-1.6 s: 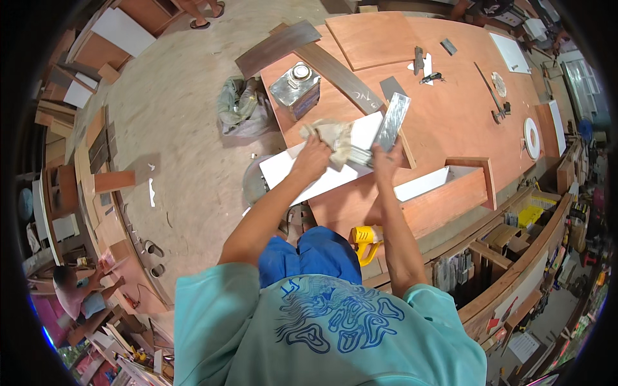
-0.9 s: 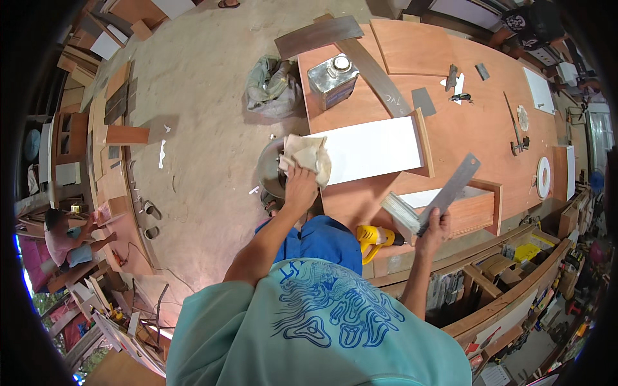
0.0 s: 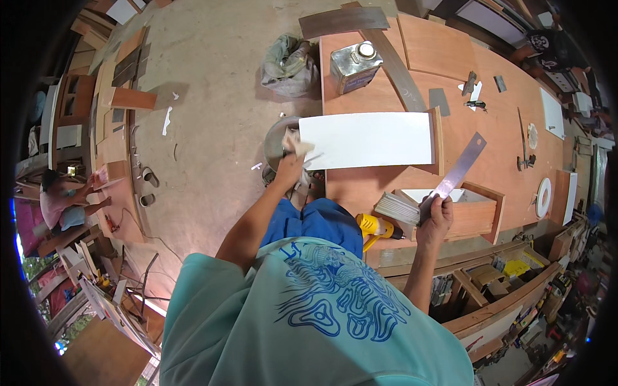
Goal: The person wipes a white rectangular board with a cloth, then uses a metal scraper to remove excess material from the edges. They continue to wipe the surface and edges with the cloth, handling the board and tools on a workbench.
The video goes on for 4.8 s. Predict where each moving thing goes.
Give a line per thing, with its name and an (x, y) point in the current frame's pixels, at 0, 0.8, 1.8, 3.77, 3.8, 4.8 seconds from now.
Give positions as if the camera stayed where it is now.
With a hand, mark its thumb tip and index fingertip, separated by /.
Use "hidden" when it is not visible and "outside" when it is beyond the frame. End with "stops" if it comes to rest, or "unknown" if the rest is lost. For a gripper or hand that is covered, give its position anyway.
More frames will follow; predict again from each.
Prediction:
beige wiping cloth: (296, 152) (381, 143) stops
metal try square: (444, 188) (368, 188) (332, 148) (323, 124) (323, 125) (319, 121)
left hand: (301, 154)/(299, 158) (332, 160)/(347, 156) (336, 171)/(316, 163) (347, 169)/(334, 160) (347, 169)/(334, 160) (324, 161)/(317, 156)
right hand: (440, 198)/(438, 195) (375, 192)/(371, 187) (318, 155)/(325, 152) (313, 121)/(314, 123) (313, 122)/(315, 124) (310, 124)/(308, 123)

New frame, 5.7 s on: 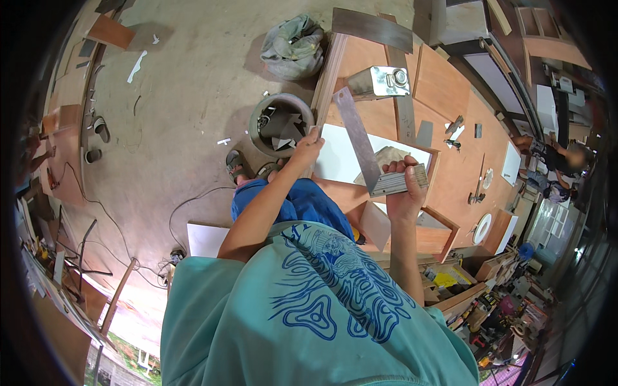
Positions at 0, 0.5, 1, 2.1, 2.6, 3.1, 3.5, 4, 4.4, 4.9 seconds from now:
beige wiping cloth: (389, 160) (389, 160) (389, 160) (389, 160) (389, 160) (394, 163) (328, 143) (317, 132) (296, 95) (308, 132)
metal try square: (367, 162) (332, 164) (320, 168) (317, 175) (369, 157) (438, 202) (418, 207) (422, 194) (428, 204) (428, 206)
left hand: (322, 138)/(313, 126) (313, 141)/(312, 148) (332, 146)/(320, 138) (328, 155)/(315, 141) (320, 147)/(310, 140) (393, 194)/(399, 166) (330, 165)/(322, 143) (322, 142)/(314, 132) (301, 103)/(295, 107) (312, 156)/(308, 145)
right hand: (408, 167)/(404, 158) (339, 157)/(341, 156) (322, 172)/(322, 170) (318, 190)/(318, 185) (390, 173)/(394, 170) (439, 211)/(441, 210) (429, 215)/(428, 213) (436, 202)/(434, 199) (442, 214)/(440, 211) (440, 219)/(439, 216)

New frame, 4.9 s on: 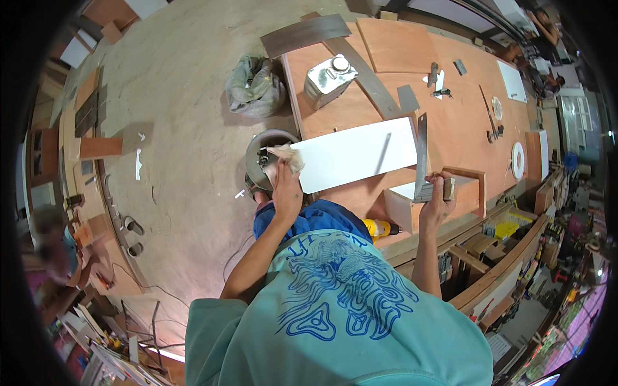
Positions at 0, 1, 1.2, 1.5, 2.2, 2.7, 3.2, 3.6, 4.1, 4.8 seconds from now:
beige wiping cloth: (286, 158) (354, 139) (343, 148) (316, 156) (313, 162) (205, 232) (231, 197) (281, 152) (295, 170) (317, 158)
metal try square: (421, 172) (440, 219) (440, 211) (437, 203) (434, 199) (413, 164) (398, 152) stops
left hand: (300, 177)/(294, 169) (355, 157)/(361, 141) (344, 170)/(349, 154) (322, 178)/(321, 160) (306, 186)/(310, 169) (197, 213)/(198, 216) (222, 201)/(222, 198) (279, 158)/(284, 160) (275, 161)/(277, 158) (309, 192)/(307, 181)
right hand: (440, 179)/(439, 176) (456, 233)/(457, 228) (457, 226)/(457, 220) (454, 214)/(455, 209) (443, 211)/(445, 206) (377, 163)/(384, 143) (365, 152)/(376, 131) (378, 185)/(387, 168) (372, 198)/(381, 183) (315, 176)/(320, 151)

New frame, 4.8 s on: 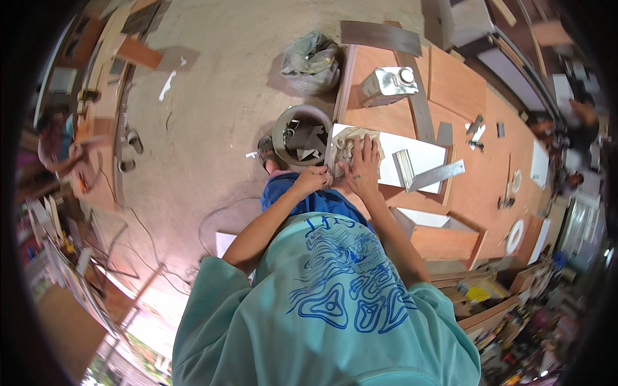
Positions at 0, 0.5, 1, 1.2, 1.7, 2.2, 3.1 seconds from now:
beige wiping cloth: (354, 148) (370, 108) (379, 159) (374, 188) (413, 230) (418, 218) hidden
left hand: (329, 177)/(330, 166) (334, 178)/(331, 162) (328, 166)/(325, 149) (333, 163)/(337, 139) (350, 168)/(362, 144) (322, 171)/(342, 153) (328, 171)/(324, 144)
right hand: (342, 163)/(358, 142) (372, 119)/(374, 107) (382, 170)/(391, 161) (387, 192)/(388, 186) (424, 240)/(422, 231) (423, 225)/(421, 218) (389, 176)/(402, 165)

